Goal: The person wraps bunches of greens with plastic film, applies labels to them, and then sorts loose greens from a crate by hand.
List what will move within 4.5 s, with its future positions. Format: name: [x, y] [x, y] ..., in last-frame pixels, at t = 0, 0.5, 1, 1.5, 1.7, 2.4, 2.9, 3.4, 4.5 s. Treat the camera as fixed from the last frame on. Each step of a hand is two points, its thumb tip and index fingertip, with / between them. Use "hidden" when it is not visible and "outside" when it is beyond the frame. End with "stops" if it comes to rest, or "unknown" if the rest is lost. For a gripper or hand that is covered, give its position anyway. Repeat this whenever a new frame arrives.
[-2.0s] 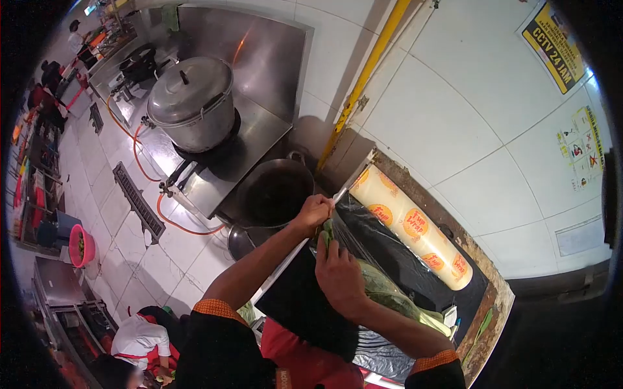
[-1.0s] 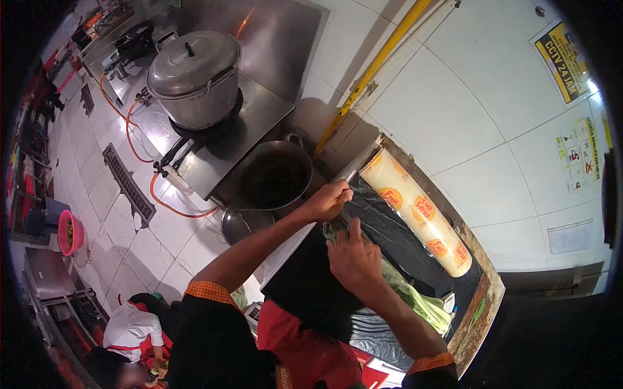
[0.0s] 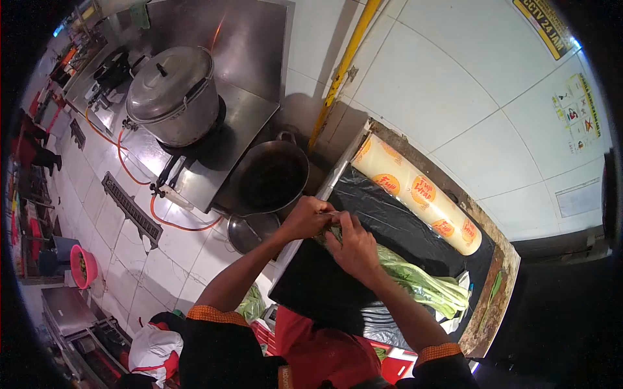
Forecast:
plastic-wrapped bunch of greens: [394, 267] [393, 266] [394, 263] [417, 280] [475, 276] [528, 353] outside outside outside
left hand: [338, 217]/[334, 216] [336, 221]/[336, 218] [336, 247]/[332, 231] [388, 246]/[390, 238] [481, 220]/[477, 215] [551, 366]/[562, 333] outside outside outside
right hand: [330, 231]/[339, 226] [335, 231]/[341, 227] [354, 217]/[355, 215] [397, 281]/[405, 247] [450, 314]/[510, 255] [489, 370]/[512, 331] outside outside outside

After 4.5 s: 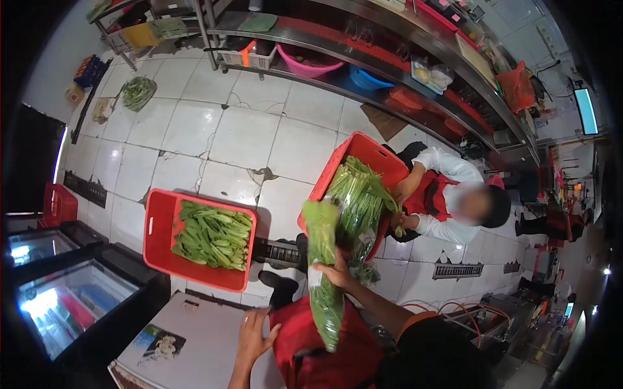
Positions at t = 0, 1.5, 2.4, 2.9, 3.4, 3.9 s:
left hand: [279, 327]/[268, 310] [227, 294]/[229, 292] outside outside outside outside
right hand: [315, 266]/[323, 241] [230, 256]/[227, 254] outside outside outside outside

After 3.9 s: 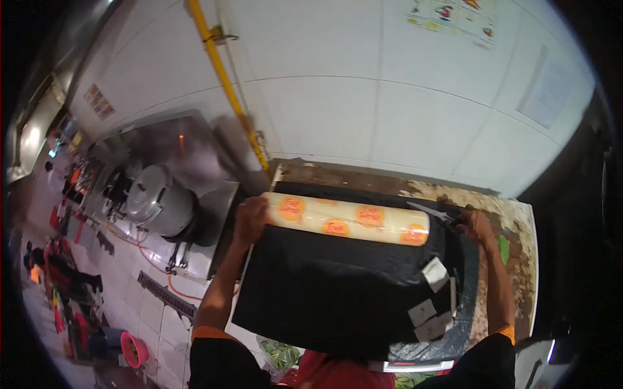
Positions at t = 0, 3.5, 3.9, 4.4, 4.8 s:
roll of plastic film: [346, 220] hidden [298, 228] [326, 193] [323, 178]
black-handled scissors: [443, 216] hidden hidden [455, 234] [455, 234]

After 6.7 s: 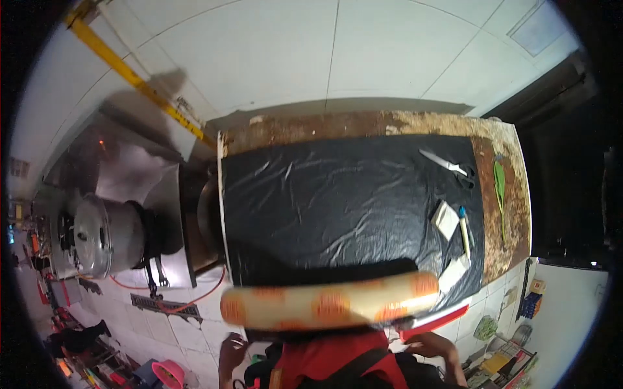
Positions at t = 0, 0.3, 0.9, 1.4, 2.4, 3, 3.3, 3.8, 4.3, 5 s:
roll of plastic film: [331, 303] [330, 310] [318, 148] [315, 143] [299, 132] [322, 152] [322, 152] [322, 152] [322, 152] hidden
black-handled scissors: [455, 168] [455, 168] [455, 168] [452, 166] [370, 183] [370, 183] [370, 183] [370, 183] [370, 183] hidden
white paper label: hidden hidden hidden hidden [457, 281] [365, 295] [327, 290] [348, 261] [471, 355] hidden
left hand: [246, 345]/[239, 335] [233, 306]/[230, 305] [211, 130]/[221, 136] [212, 128]/[219, 135] [190, 124]/[197, 136] [262, 255]/[241, 253] [260, 276]/[245, 270] [346, 261]/[344, 229] [464, 346]/[466, 342] [413, 299]/[413, 293]
right hand: [404, 348]/[405, 337] [417, 300]/[421, 279] [455, 160]/[454, 159] [461, 184]/[467, 163] [459, 276]/[467, 265] [369, 287]/[368, 284] [339, 276]/[337, 265] [403, 300]/[420, 272] [407, 371]/[408, 368] [412, 319]/[410, 318]

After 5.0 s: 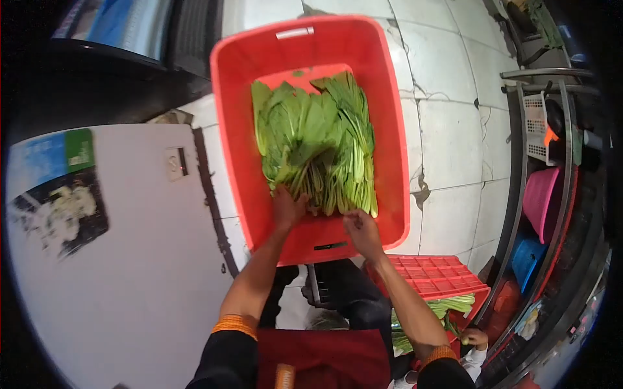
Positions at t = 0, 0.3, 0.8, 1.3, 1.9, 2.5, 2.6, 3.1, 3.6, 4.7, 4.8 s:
unwrapped bunch of thick-stemmed greens: hidden [299, 159] [296, 173] [309, 176] [286, 210] [248, 161] [254, 155] [266, 145] [249, 188] [198, 196] [200, 193]
narrow green leaf: hidden hidden hidden hidden hidden hidden hidden hidden hidden [311, 74] [296, 105]
left hand: [301, 194]/[289, 192] [297, 190]/[292, 187] [285, 186]/[303, 189] [308, 186]/[319, 178] [279, 195]/[294, 186] [250, 161]/[267, 133] [254, 153]/[272, 130] [258, 134]/[286, 126] [228, 183]/[262, 158] [162, 182]/[185, 175] [165, 177]/[188, 169]
right hand: [345, 219]/[345, 217] [353, 176]/[366, 170] [365, 159]/[362, 162] [318, 220]/[327, 202] [312, 251]/[322, 224] [359, 167]/[371, 159] [361, 164]/[370, 157] [323, 167]/[318, 164] [288, 197]/[298, 190] [353, 79]/[364, 68] [315, 135]/[315, 122]

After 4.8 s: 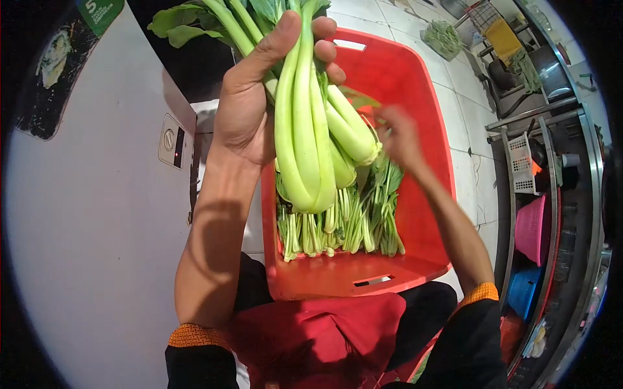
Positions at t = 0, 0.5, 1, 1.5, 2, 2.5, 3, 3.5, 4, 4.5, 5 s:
unwrapped bunch of thick-stemmed greens: [302, 88] [285, 83] [261, 63] [256, 72] [255, 73] [241, 52] [245, 44] [257, 63] [251, 60] [260, 77] [343, 89]
narrow green leaf: [360, 98] [345, 103] [345, 103] [345, 103] hidden hidden hidden hidden hidden hidden hidden
small leafy green sprig: hidden hidden hidden hidden [329, 114] [362, 17] [371, 37] [352, 67] [352, 67] hidden hidden
long-stemmed green leaf: hidden hidden hidden hidden hidden hidden hidden hidden [369, 121] [535, 205] [502, 316]
left hand: [275, 15]/[328, 27] [253, 15]/[301, 18] [219, 11]/[265, 9] [217, 14]/[265, 10] [221, 15]/[266, 15] [209, 16]/[255, 14] [215, 16]/[255, 19] [226, 19]/[268, 20] [220, 18]/[269, 13] [263, 56]/[284, 44] [322, 61]/[352, 76]
right hand: [374, 135]/[376, 121] [387, 116]/[384, 103] [382, 90]/[381, 94] [319, 186]/[308, 174] [343, 155]/[339, 150] [394, 55]/[387, 51] [388, 57]/[382, 55] [342, 151]/[335, 145] [384, 133]/[383, 128] [562, 218]/[560, 209] [496, 344]/[497, 342]

